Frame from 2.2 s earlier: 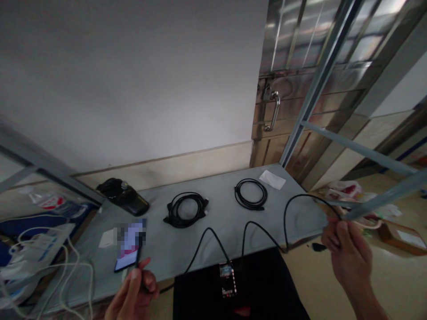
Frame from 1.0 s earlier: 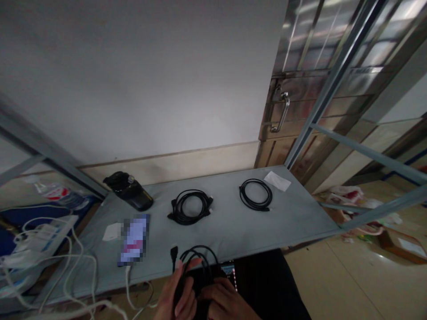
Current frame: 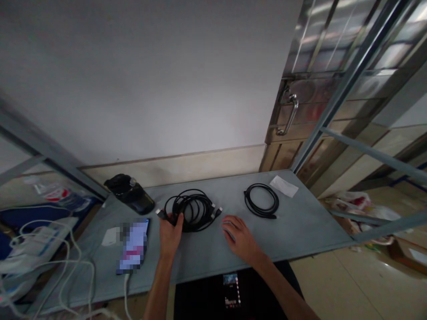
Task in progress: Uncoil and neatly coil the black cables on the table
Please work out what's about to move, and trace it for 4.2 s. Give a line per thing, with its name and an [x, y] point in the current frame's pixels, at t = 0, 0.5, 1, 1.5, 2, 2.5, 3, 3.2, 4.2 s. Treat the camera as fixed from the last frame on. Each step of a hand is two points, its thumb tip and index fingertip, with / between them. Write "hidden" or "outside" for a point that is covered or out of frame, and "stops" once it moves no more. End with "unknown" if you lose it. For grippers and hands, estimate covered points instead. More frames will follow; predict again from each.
black cable: [262, 200] [262, 200] [262, 200] [262, 200] [262, 200] [262, 200] [262, 200] [265, 206] [236, 240]
left hand: [181, 214]/[174, 213] [175, 216]/[149, 217] [183, 214]/[171, 207] [198, 232]/[199, 225] [190, 252]/[189, 251] [190, 250]/[189, 246] [190, 250]/[190, 247] [190, 250]/[190, 247] [227, 257]/[231, 248]
right hand: [227, 231]/[220, 228] [236, 230]/[232, 229] [237, 228]/[234, 228] [263, 218]/[263, 206] [261, 220]/[261, 214] [259, 220]/[261, 217] [257, 221]/[261, 219] [259, 221]/[263, 221] [245, 265]/[234, 255]

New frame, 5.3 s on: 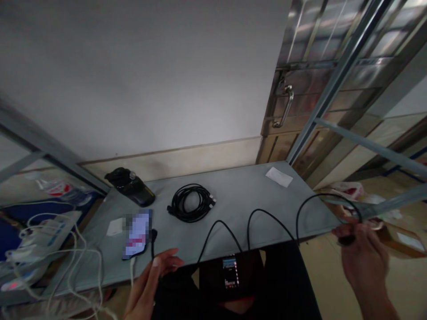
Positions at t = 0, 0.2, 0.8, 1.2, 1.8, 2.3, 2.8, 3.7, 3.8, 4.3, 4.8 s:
black HDMI cable: [191, 202] [191, 202] [191, 202] [191, 202] [191, 202] [194, 202] [230, 206] [248, 196] stops
black cable: [250, 229] [240, 230] [193, 265] [199, 249] [193, 198] [194, 200] [230, 206] [248, 196] stops
coiled black cable bundle: [191, 204] [191, 204] [191, 204] [191, 204] [191, 204] [194, 203] [230, 208] [248, 197] stops
left hand: [156, 260]/[167, 254] [180, 257]/[194, 251] [175, 265]/[186, 264] [173, 257]/[191, 248] [183, 201]/[182, 197] [182, 206]/[175, 198] [183, 205]/[180, 202] [181, 226]/[178, 224] [182, 224]/[177, 224] [179, 224]/[175, 225] [177, 226]/[175, 226]
right hand: [357, 225]/[348, 225] [290, 230]/[279, 226] [192, 319]/[187, 307] [197, 300]/[187, 287] [199, 215]/[197, 214] [188, 226]/[192, 213] [230, 230]/[232, 223] [258, 211]/[269, 192] [258, 211]/[269, 192] [261, 209]/[268, 193] [264, 208]/[268, 194]

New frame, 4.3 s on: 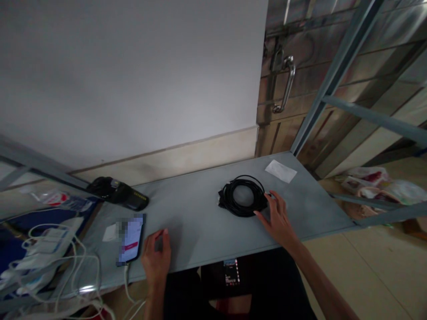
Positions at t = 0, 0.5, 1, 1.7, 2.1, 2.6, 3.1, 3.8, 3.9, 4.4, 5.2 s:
black HDMI cable: [244, 196] [244, 196] [244, 196] [244, 196] [244, 196] [244, 196] [243, 196] [254, 188] [258, 186] stops
black cable: [244, 196] [244, 196] [244, 196] [244, 196] [244, 196] [244, 196] [243, 196] [254, 188] [259, 186] [283, 159] [217, 255]
coiled black cable bundle: [244, 197] [244, 197] [244, 197] [244, 197] [244, 197] [244, 197] [243, 198] [254, 189] [258, 188] stops
left hand: [166, 232]/[164, 232] [165, 235]/[164, 233] [163, 235]/[164, 233] [164, 235]/[164, 232] [164, 235]/[164, 232] [164, 235]/[164, 233] [164, 235]/[164, 233] [164, 235]/[165, 233] [164, 235]/[165, 233] [165, 235]/[166, 232] [200, 299]/[206, 270]
right hand: [256, 212]/[264, 194] [260, 210]/[265, 194] [261, 209]/[264, 195] [260, 210]/[266, 195] [259, 210]/[266, 195] [258, 211]/[265, 195] [238, 220]/[238, 204] [244, 205]/[251, 198] [248, 201]/[254, 196] [286, 161]/[284, 175] [221, 284]/[218, 273]

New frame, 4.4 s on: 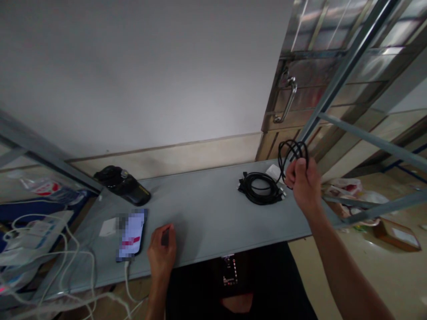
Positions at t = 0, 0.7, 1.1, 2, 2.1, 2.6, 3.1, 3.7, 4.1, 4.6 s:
black cable: [292, 158] [229, 245] [221, 246] [238, 242] [239, 239] [204, 245] [192, 246] [203, 216] stops
left hand: [173, 227]/[172, 226] [220, 280]/[221, 257] [200, 260]/[209, 254] unknown
right hand: [300, 157]/[294, 171] [239, 266]/[230, 260] [259, 247]/[249, 256] [370, 229]/[357, 238] [340, 226]/[323, 225] [212, 274]/[199, 263] [190, 293]/[180, 285] [211, 232]/[213, 215] [212, 228]/[213, 205] [217, 223]/[215, 208]

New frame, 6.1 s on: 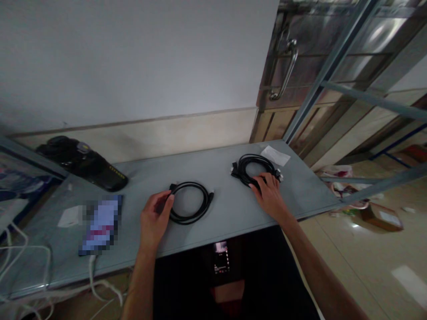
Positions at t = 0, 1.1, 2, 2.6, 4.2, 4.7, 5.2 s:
black HDMI cable: [256, 171] [265, 161] [235, 186] [232, 212] [225, 208] [192, 218] [183, 228]
left hand: [173, 196]/[171, 192] [168, 198]/[170, 196] [222, 230]/[214, 203] [229, 258]/[236, 245] unknown
right hand: [252, 186]/[252, 179] [272, 164]/[268, 170] [253, 187]/[243, 191] [255, 220]/[246, 227] outside/[419, 206] [207, 231]/[200, 227] [156, 290]/[168, 270]

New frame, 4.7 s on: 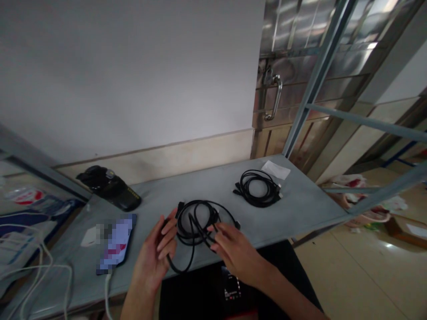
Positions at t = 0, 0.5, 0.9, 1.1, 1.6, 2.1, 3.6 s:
black HDMI cable: [200, 233] [192, 243] [192, 193] [196, 194] [198, 193] [197, 199] [202, 197]
black cable: [197, 220] [197, 220] [197, 220] [197, 220] [197, 220] [197, 220] [199, 201]
left hand: [166, 221]/[174, 211] [167, 237]/[175, 233] [176, 185]/[186, 187] [184, 184]/[189, 185] [186, 185]/[190, 184] [179, 187]/[185, 189] [184, 188]/[182, 187]
right hand: [214, 244]/[208, 241] [168, 308]/[179, 287] [182, 230]/[181, 208] [188, 222]/[189, 202] [192, 232]/[200, 212] [195, 247]/[196, 221] [195, 224]/[201, 212]

